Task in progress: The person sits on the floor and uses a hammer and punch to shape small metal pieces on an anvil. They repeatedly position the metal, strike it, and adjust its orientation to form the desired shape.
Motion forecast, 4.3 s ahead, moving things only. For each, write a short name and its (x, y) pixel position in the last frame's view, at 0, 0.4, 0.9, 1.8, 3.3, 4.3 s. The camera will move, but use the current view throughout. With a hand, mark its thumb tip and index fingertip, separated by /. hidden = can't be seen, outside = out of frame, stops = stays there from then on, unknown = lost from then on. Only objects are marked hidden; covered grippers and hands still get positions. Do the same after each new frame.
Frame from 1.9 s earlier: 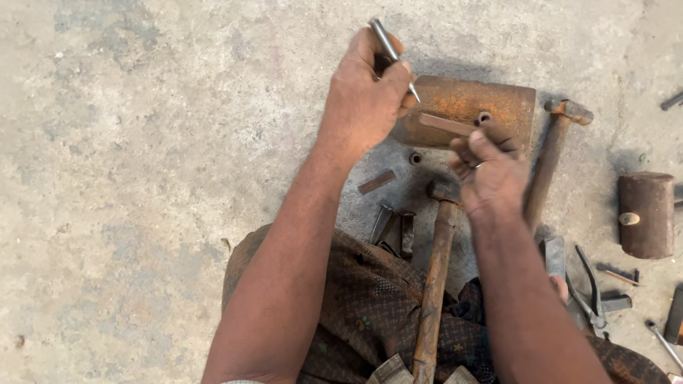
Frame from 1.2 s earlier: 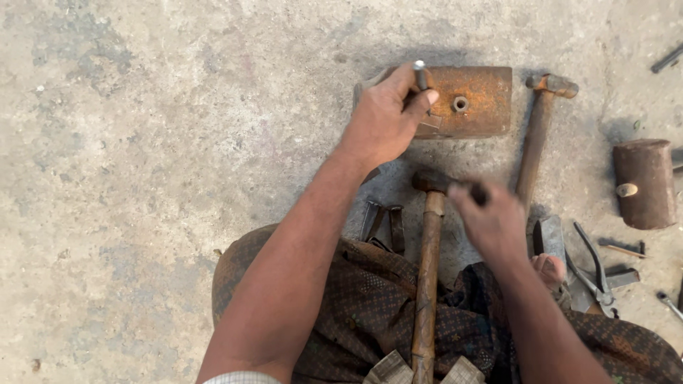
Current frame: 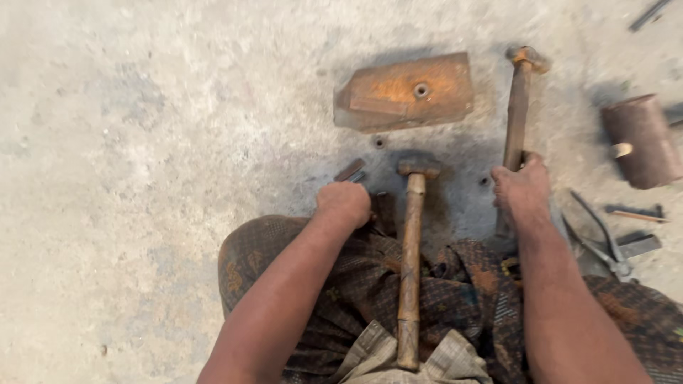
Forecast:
thick steel chisel: hidden (358, 171) (372, 73) (389, 77) (398, 76) (410, 78)
hammer with light bamboo handle: (411, 256) (411, 256) (411, 256) (507, 232) outside (599, 85)
hammer with dark handle and rusty head: (515, 133) outside (567, 113) (543, 132) stops
left hand: (359, 208)/(354, 203) (365, 163)/(357, 178) (392, 90)/(387, 91) (404, 93)/(395, 84) (412, 92)/(406, 76) (414, 94)/(414, 78)
right hand: (497, 169)/(514, 160) (659, 104)/(667, 98) (552, 149)/(586, 141) (493, 259)/(492, 245) (621, 223)/(635, 195) (510, 162)/(539, 183)

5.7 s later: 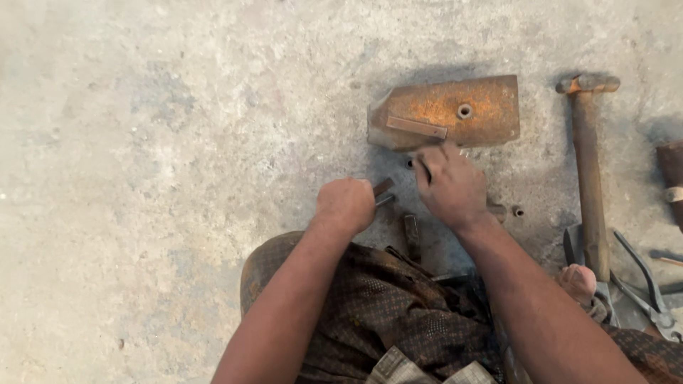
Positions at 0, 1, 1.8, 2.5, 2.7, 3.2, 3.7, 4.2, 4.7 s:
thin pointed steel punch: (383, 199) (443, 81) (481, 88) (486, 86) (485, 88) (487, 87) (484, 92) (480, 97) (430, 75)
long flat rusty metal strip: (416, 127) (487, 102) (495, 105) (495, 106) (495, 106) (495, 105) (492, 112) (477, 106) (456, 98)
hammer with light bamboo handle: hidden (495, 287) (495, 287) (678, 150) (577, 137) (609, 126) (602, 132) (589, 182) (472, 311)
left hand: (363, 201)/(362, 201) (462, 93)/(457, 94) (483, 98)/(474, 85) (475, 101)/(483, 80) (486, 98)/(484, 80) (473, 106)/(478, 90) (480, 110)/(476, 98) (479, 109)/(472, 100) (438, 95)/(438, 89)
right hand: (419, 165)/(424, 152) (503, 105)/(517, 92) (483, 270)/(515, 243) (617, 243)/outside (616, 207)/(649, 158) (640, 191)/(666, 169) (615, 195)/(641, 171) (574, 250)/(606, 223) (454, 255)/(465, 235)

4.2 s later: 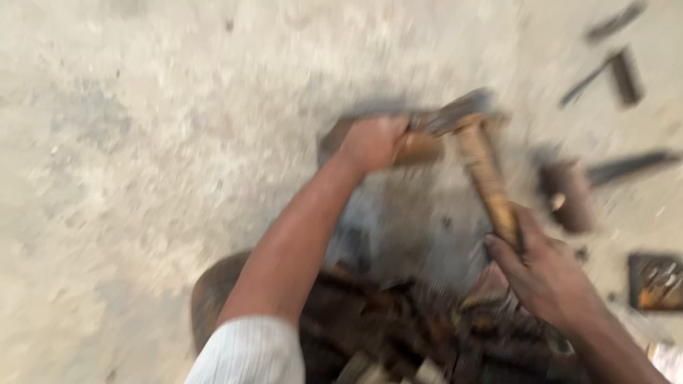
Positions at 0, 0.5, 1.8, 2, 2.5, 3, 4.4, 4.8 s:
thin pointed steel punch: (410, 126) (374, 108) (376, 104) (395, 119) (408, 133) (404, 132) (374, 120) (377, 122)
long flat rusty metal strip: (413, 134) (401, 128) (404, 115) (416, 138) (421, 147) (418, 149) (404, 122) (407, 126)
hammer with light bamboo handle: (491, 192) (416, 305) (400, 281) (400, 281) (404, 284) (457, 288) (566, 148) (455, 274)
small round steel nut: hidden (394, 141) (389, 138) hidden hidden hidden (379, 143) (379, 143)
left hand: (409, 136)/(404, 128) (377, 124)/(377, 119) (383, 114)/(380, 113) (398, 127)/(389, 132) (408, 142)/(396, 144) (405, 141)/(398, 141) (386, 130)/(380, 134) (389, 132)/(385, 131)
right hand: (487, 247)/(507, 224) (398, 261)/(405, 243) (393, 150)/(400, 136) (394, 157)/(405, 143) (407, 310)/(424, 294) (460, 321)/(476, 288) (539, 188)/(585, 109) (445, 278)/(456, 254)

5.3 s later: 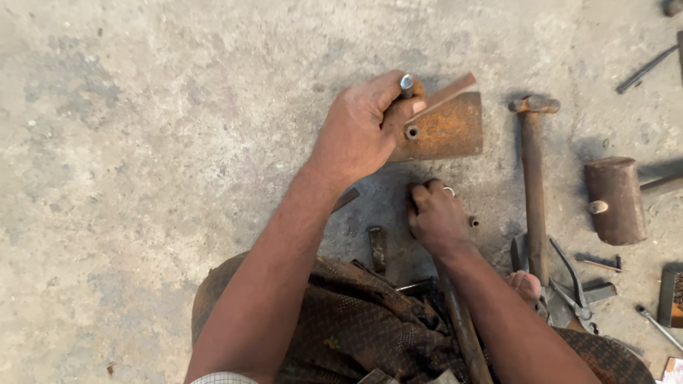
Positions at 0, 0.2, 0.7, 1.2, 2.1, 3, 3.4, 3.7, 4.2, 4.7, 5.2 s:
thin pointed steel punch: (407, 89) (416, 72) (416, 64) (428, 66) (436, 84) (443, 115) (450, 112) stops
long flat rusty metal strip: (443, 95) (444, 77) (447, 58) (458, 72) (458, 100) (460, 125) (460, 125) (461, 127) (460, 125) hidden hidden
hammer with light bamboo handle: (459, 320) (459, 320) (459, 320) (459, 320) (459, 320) (477, 290) (542, 203) (634, 163) outside outside outside
small round steel nut: (417, 173) (409, 153) (397, 122) (408, 125) (409, 116) hidden hidden hidden hidden hidden hidden
left hand: (420, 102)/(413, 106) (425, 89)/(413, 89) (425, 82)/(416, 83) (432, 85)/(424, 79) (439, 100)/(431, 97) (446, 123)/(439, 117) stops
right hand: (406, 205)/(416, 192) (423, 172)/(434, 158) (420, 146)/(428, 134) (429, 156)/(443, 130) (426, 144)/(434, 123) (466, 315)/(480, 298) (530, 241)/(579, 183) (606, 232)/(666, 177) (659, 224)/outside (608, 215)/(644, 188) (634, 220)/(658, 205)

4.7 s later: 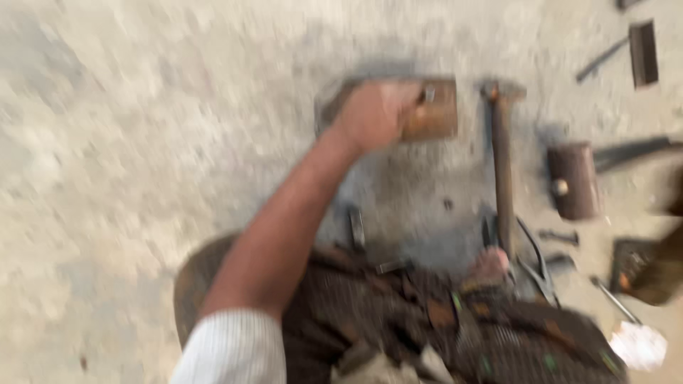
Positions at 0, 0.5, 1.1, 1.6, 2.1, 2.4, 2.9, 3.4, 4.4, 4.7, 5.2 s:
thin pointed steel punch: (426, 97) (428, 95) (428, 96) (425, 95) (413, 78) (374, 78) (372, 94) (368, 93) (353, 107) (372, 115) (393, 186)
long flat rusty metal strip: hidden hidden hidden hidden (412, 108) (389, 99) hidden hidden (370, 104) (401, 105) (496, 159)
hammer with light bamboo handle: (656, 267) (658, 262) (608, 212) (498, 156) (522, 197) (484, 187) (436, 160) (438, 159) (493, 204) (489, 220) (489, 220)
left hand: (416, 102)/(416, 93) (417, 101)/(418, 96) (417, 106)/(413, 99) (419, 105)/(416, 96) (422, 91)/(402, 86) (395, 87)/(374, 86) (388, 102)/(379, 94) (382, 102)/(369, 91) (348, 109)/(347, 105) (392, 126)/(380, 136) (411, 193)/(395, 188)
right hand: (563, 185)/(593, 160) (584, 187)/(604, 174) (569, 179)/(576, 179) (521, 189)/(529, 189) (499, 212)/(507, 220) (466, 211)/(483, 197) (425, 196)/(436, 147) (430, 191)/(435, 140) (474, 211)/(500, 181) (438, 193)/(444, 174) (488, 171)/(487, 160)

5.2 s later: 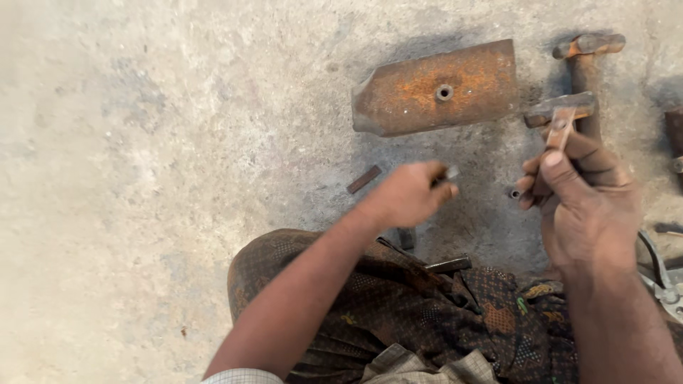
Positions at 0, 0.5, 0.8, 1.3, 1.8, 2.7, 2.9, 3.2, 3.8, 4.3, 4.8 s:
thin pointed steel punch: (445, 176) (452, 229) stops
thick steel chisel: (448, 266) (448, 266) (448, 266) (448, 266) (432, 210) (392, 75) (400, 76) (407, 79) (424, 76) stops
long flat rusty metal strip: (556, 139) outside outside outside outside (428, 119) (429, 117) (428, 117) (439, 128) (445, 121) (439, 113)
hammer with light bamboo handle: (546, 203) (546, 203) (546, 203) (546, 203) (546, 203) (546, 203) (546, 203) (546, 203) (587, 213) (524, 159) (549, 149)
left hand: (457, 183)/(442, 179) (429, 103)/(423, 83) (409, 142)/(394, 126) (415, 233)/(384, 233) (428, 252)/(423, 246) (408, 91)/(405, 77) (418, 93)/(415, 72) (422, 98)/(418, 77) (428, 92)/(426, 65) (440, 86)/(429, 71) (432, 86)/(426, 54)
right hand: (544, 154)/(544, 140) outside/(679, 137) outside outside outside (444, 128)/(450, 126) (442, 125)/(451, 126) (438, 124)/(448, 124) (566, 212)/(588, 205) (531, 197)/(564, 132) (561, 186)/(583, 159)

